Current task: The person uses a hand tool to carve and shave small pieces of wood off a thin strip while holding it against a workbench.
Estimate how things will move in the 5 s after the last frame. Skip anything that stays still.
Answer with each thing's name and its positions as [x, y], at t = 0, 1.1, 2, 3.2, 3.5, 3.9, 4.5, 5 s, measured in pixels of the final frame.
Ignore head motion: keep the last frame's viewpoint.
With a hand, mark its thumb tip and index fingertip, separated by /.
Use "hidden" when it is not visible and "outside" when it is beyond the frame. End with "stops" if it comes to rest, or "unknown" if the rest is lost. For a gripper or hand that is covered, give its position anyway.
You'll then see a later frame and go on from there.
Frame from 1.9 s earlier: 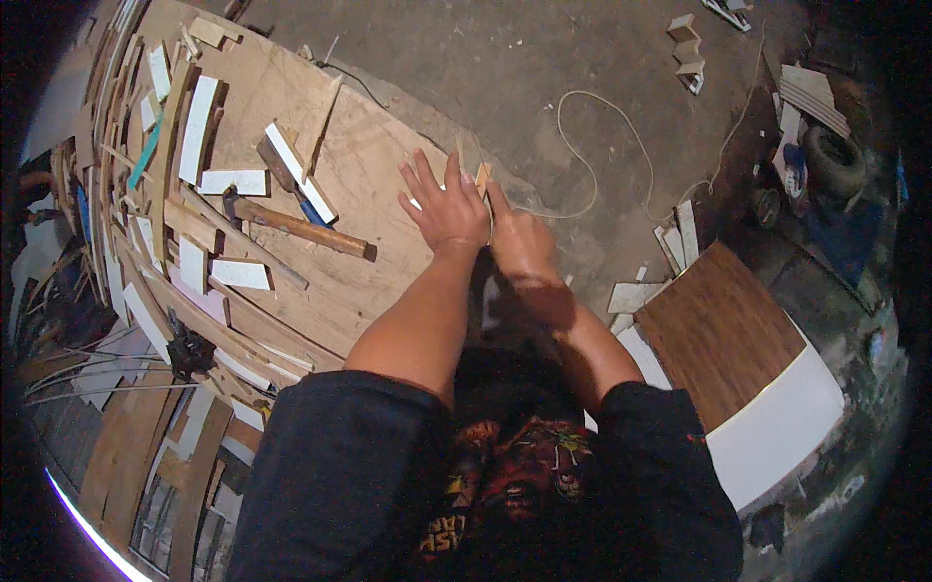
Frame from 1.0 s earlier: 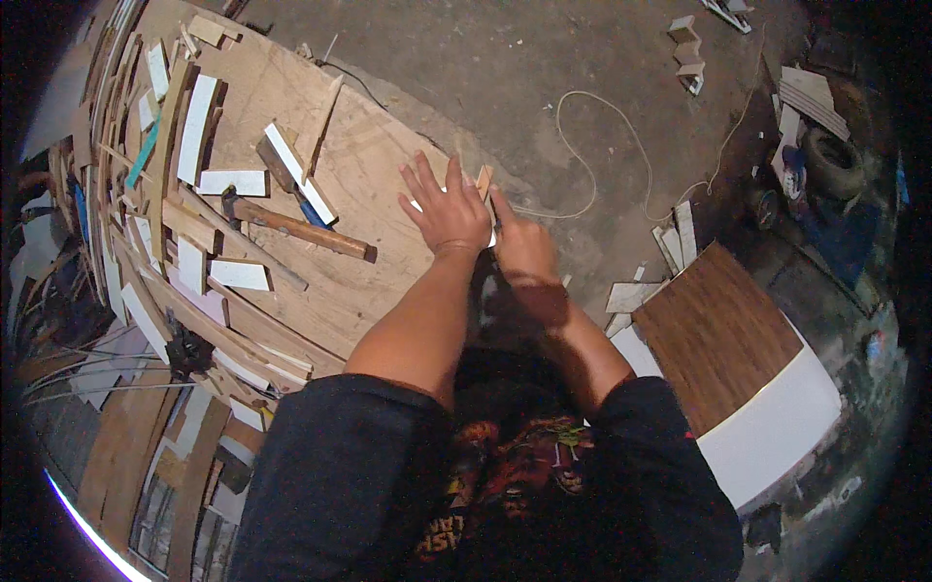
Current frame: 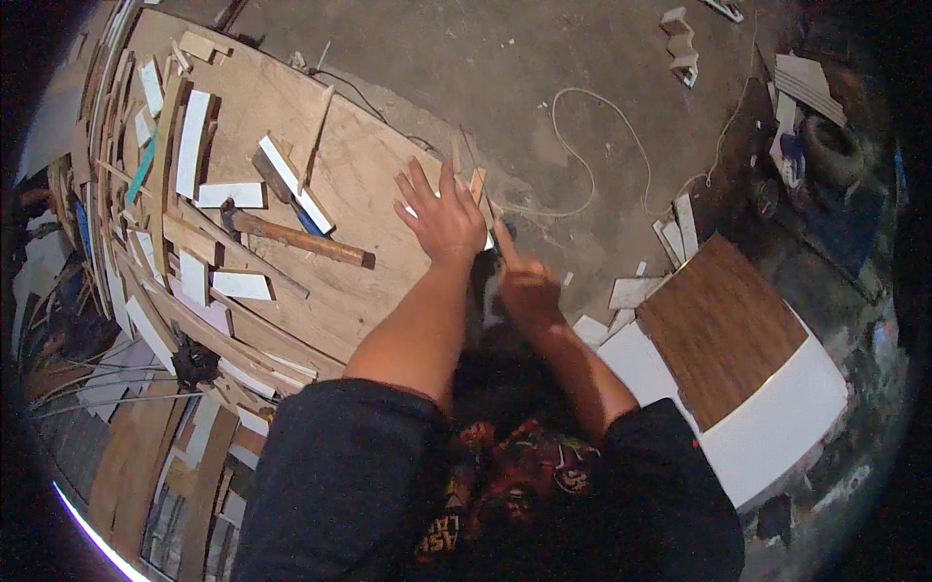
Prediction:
thin metal hand file: [484, 195] [492, 213] [484, 190] [485, 200] [483, 199] [461, 211] [483, 200] [482, 197]
left hand: [461, 184]/[446, 160] [458, 185]/[441, 160] [460, 185]/[442, 159] [451, 174]/[424, 146] [448, 171]/[422, 146] [441, 170]/[418, 145] unknown
right hand: [509, 265]/[501, 227] [513, 268]/[506, 229] [509, 255]/[498, 217] [512, 254]/[501, 225] [508, 255]/[501, 223] [491, 260]/[481, 234] [508, 256]/[500, 225] [500, 245]/[494, 212]

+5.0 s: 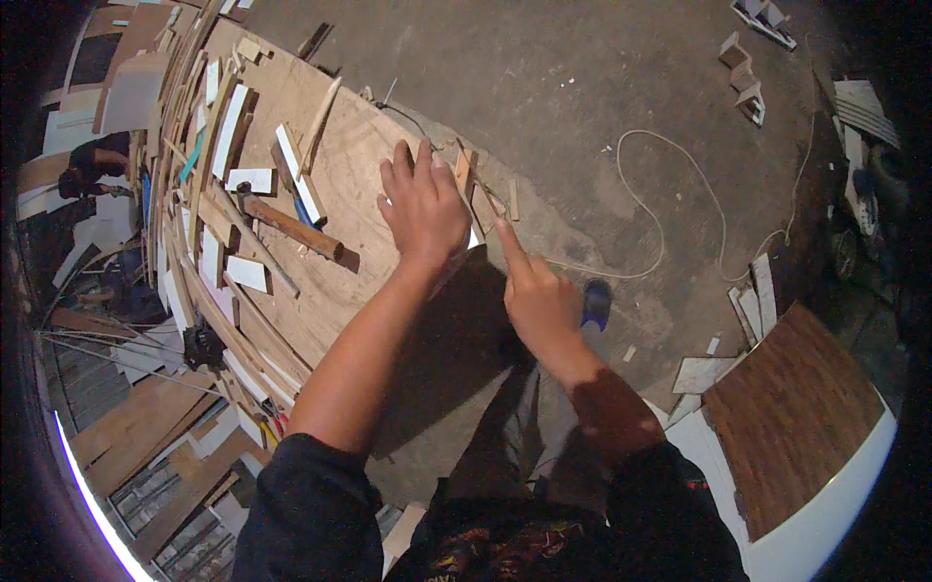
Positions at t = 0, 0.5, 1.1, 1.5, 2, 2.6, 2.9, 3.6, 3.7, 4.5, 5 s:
thin metal hand file: [489, 201] [475, 178] [466, 166] [477, 183] [487, 217] [493, 221] [498, 216] [482, 212] [485, 211] [482, 207] [481, 215]
right hand: [515, 269]/[501, 217] [514, 253]/[493, 205] [504, 234]/[486, 192] [506, 235]/[500, 201] [501, 229]/[489, 245] [505, 238]/[497, 260] [508, 232]/[506, 256] [490, 234]/[494, 266] [495, 233]/[498, 266] [500, 235]/[503, 269] [490, 241]/[496, 273]

